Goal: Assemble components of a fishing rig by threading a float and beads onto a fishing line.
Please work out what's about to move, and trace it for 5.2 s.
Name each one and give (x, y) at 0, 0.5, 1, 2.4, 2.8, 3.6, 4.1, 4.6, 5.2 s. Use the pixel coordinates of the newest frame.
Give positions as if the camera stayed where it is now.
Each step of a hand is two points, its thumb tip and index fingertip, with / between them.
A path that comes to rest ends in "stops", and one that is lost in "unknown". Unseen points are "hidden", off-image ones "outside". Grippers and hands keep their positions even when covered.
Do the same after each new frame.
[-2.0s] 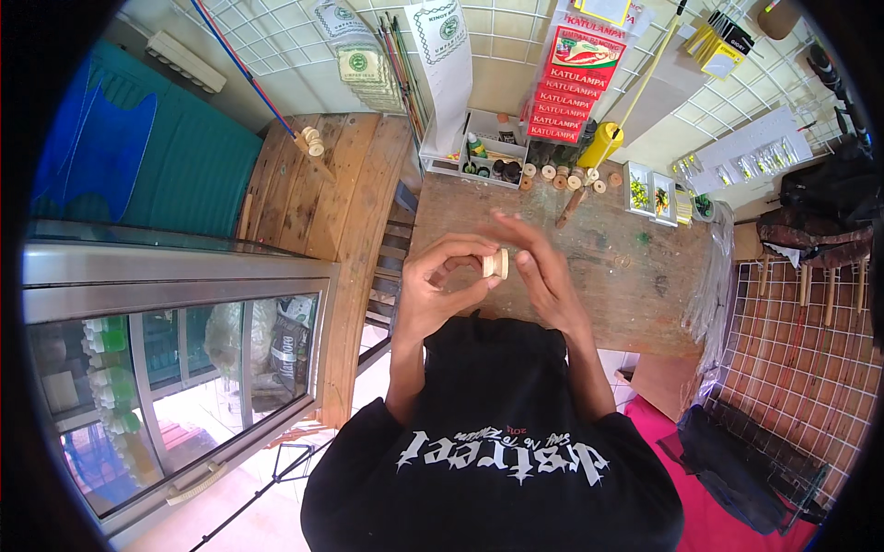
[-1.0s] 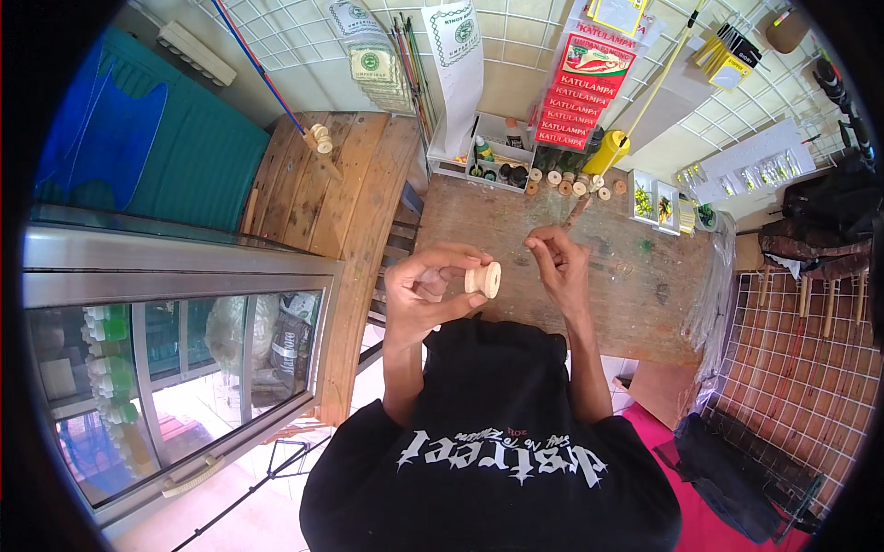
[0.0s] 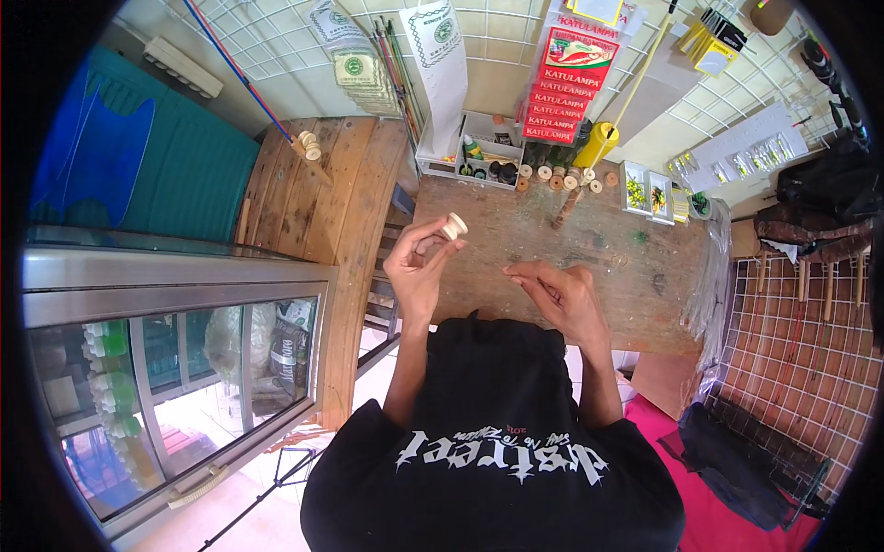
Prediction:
small pale wooden spool: (453, 228) (507, 280) (485, 237) (516, 320) (489, 283) (490, 278) (498, 298) (513, 314) (506, 297)
left hand: (454, 243)/(437, 219) (498, 294)/(506, 266) (487, 256)/(473, 227) (507, 327)/(508, 304) (484, 294)/(478, 276) (487, 290)/(481, 274) (493, 307)/(492, 288) (504, 320)/(502, 302) (507, 308)/(500, 290)
right hand: (520, 281)/(514, 270) (533, 230)/(529, 222) (505, 272)/(501, 264) (529, 299)/(527, 295) (521, 316)/(519, 311) (518, 309)/(516, 305) (528, 301)/(525, 298) (532, 306)/(529, 301) (532, 316)/(528, 309)

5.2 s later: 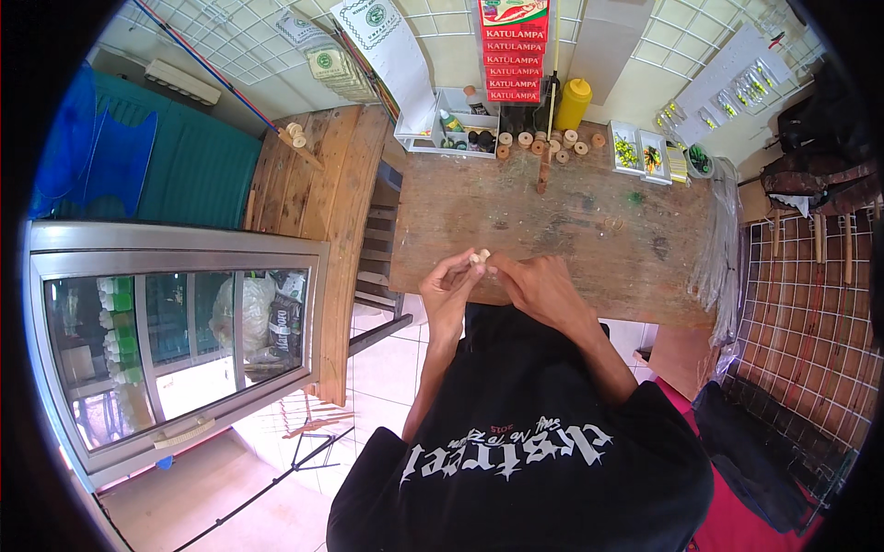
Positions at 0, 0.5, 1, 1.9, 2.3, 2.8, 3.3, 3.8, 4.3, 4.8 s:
small pale wooden spool: (479, 258) (469, 258) (488, 293) (479, 258) (478, 254) (476, 249) (479, 263) (493, 273) (498, 267) (488, 255)
left hand: (480, 268)/(474, 252) (459, 266)/(456, 250) (478, 294)/(483, 278) (470, 264)/(475, 250) (485, 272)/(482, 256) (467, 257)/(463, 242) (463, 262)/(471, 248) (480, 272)/(486, 257) (489, 268)/(489, 253) (482, 262)/(478, 247)
right hand: (503, 274)/(499, 267) (490, 283)/(488, 278) (504, 278)/(502, 275) (505, 270)/(503, 267) (501, 278)/(500, 271) (499, 279)/(496, 273) (506, 265)/(504, 259) (509, 258)/(505, 249) (508, 269)/(503, 259) (506, 284)/(504, 274)

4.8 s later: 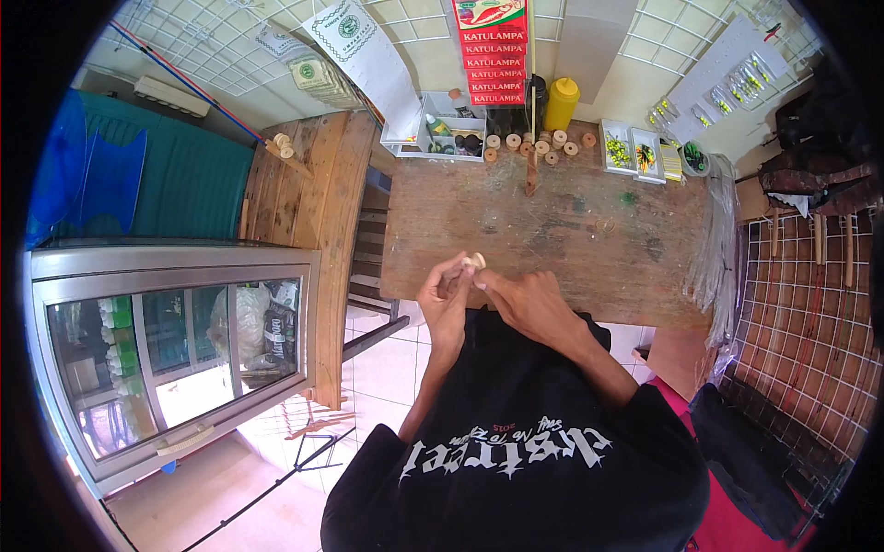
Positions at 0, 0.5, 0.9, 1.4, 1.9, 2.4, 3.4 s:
small pale wooden spool: (474, 262) (463, 260) (491, 280) (492, 276) (485, 269) (471, 254) (461, 196)
left hand: (467, 270)/(463, 255) (446, 266)/(453, 252) (476, 283)/(482, 265) (482, 279)/(481, 260) (475, 268)/(473, 253) (452, 256)/(460, 248) (452, 200)/(451, 192)
right hand: (491, 292)/(489, 282) (489, 291)/(485, 284) (503, 264)/(499, 259) (504, 274)/(498, 267) (498, 279)/(493, 273) (494, 282)/(490, 275) (506, 224)/(504, 218)

